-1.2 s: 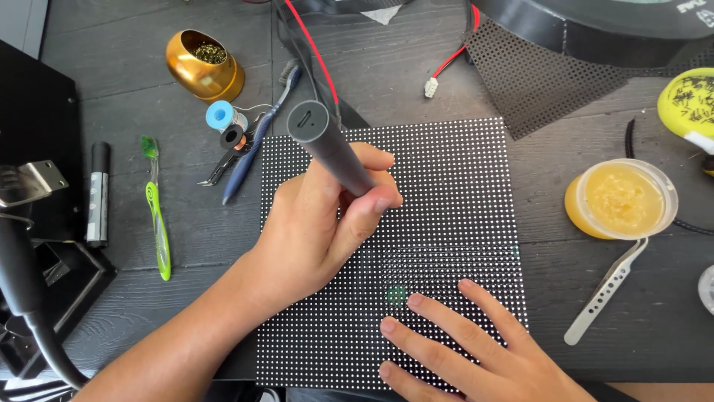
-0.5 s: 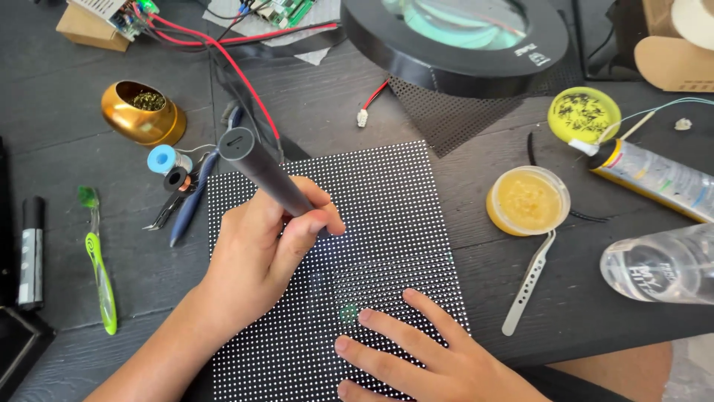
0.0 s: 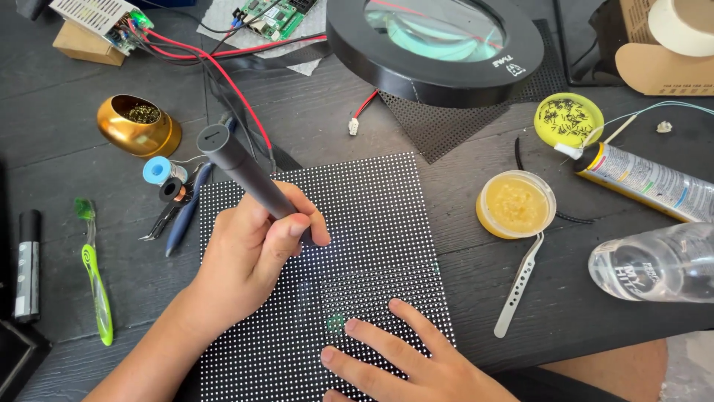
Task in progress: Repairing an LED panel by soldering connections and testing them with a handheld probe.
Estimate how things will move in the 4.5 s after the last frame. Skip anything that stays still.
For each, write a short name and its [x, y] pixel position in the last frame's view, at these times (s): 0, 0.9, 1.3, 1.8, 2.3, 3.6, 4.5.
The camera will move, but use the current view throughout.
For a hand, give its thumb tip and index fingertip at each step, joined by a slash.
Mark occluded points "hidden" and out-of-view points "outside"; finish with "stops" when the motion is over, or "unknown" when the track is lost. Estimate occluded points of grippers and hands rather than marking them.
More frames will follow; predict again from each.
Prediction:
dark gray pen-shaped tool: [248, 174] [262, 183] [260, 180] [268, 196] [262, 195] [205, 161] [246, 153]
left hand: [300, 220]/[310, 216] [301, 225]/[311, 238] [295, 225]/[309, 238] [299, 233]/[307, 239] [295, 235]/[305, 241] [258, 196]/[273, 191] [280, 190]/[293, 195]
right hand: [331, 392]/[322, 365] [371, 389]/[336, 364] [380, 356]/[378, 260] [380, 335]/[379, 261] [379, 325]/[376, 262] [382, 313]/[378, 264] [382, 312]/[378, 265]

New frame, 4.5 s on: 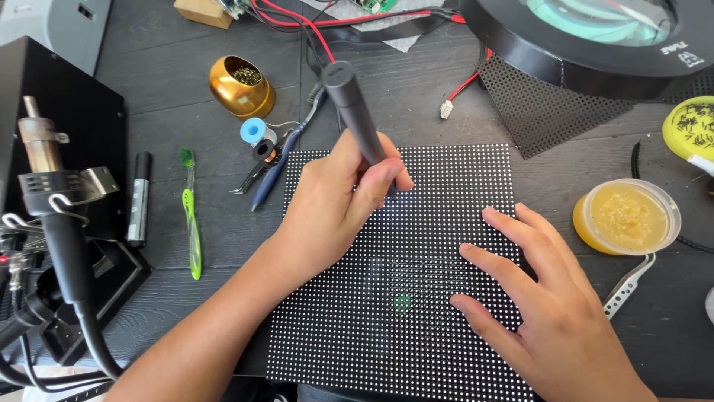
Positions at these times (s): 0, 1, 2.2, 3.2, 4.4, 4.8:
dark gray pen-shaped tool: [360, 122] [372, 111] [342, 120] [339, 133] [313, 96] [317, 96]
left hand: [389, 162]/[395, 170] [396, 162]/[391, 169] [372, 165]/[376, 180] [372, 171]/[379, 185] [348, 125]/[357, 135] [351, 128]/[359, 139]
right hand: [460, 301]/[465, 254] [451, 320]/[454, 265] [437, 320]/[448, 257] [436, 315]/[449, 257] stops

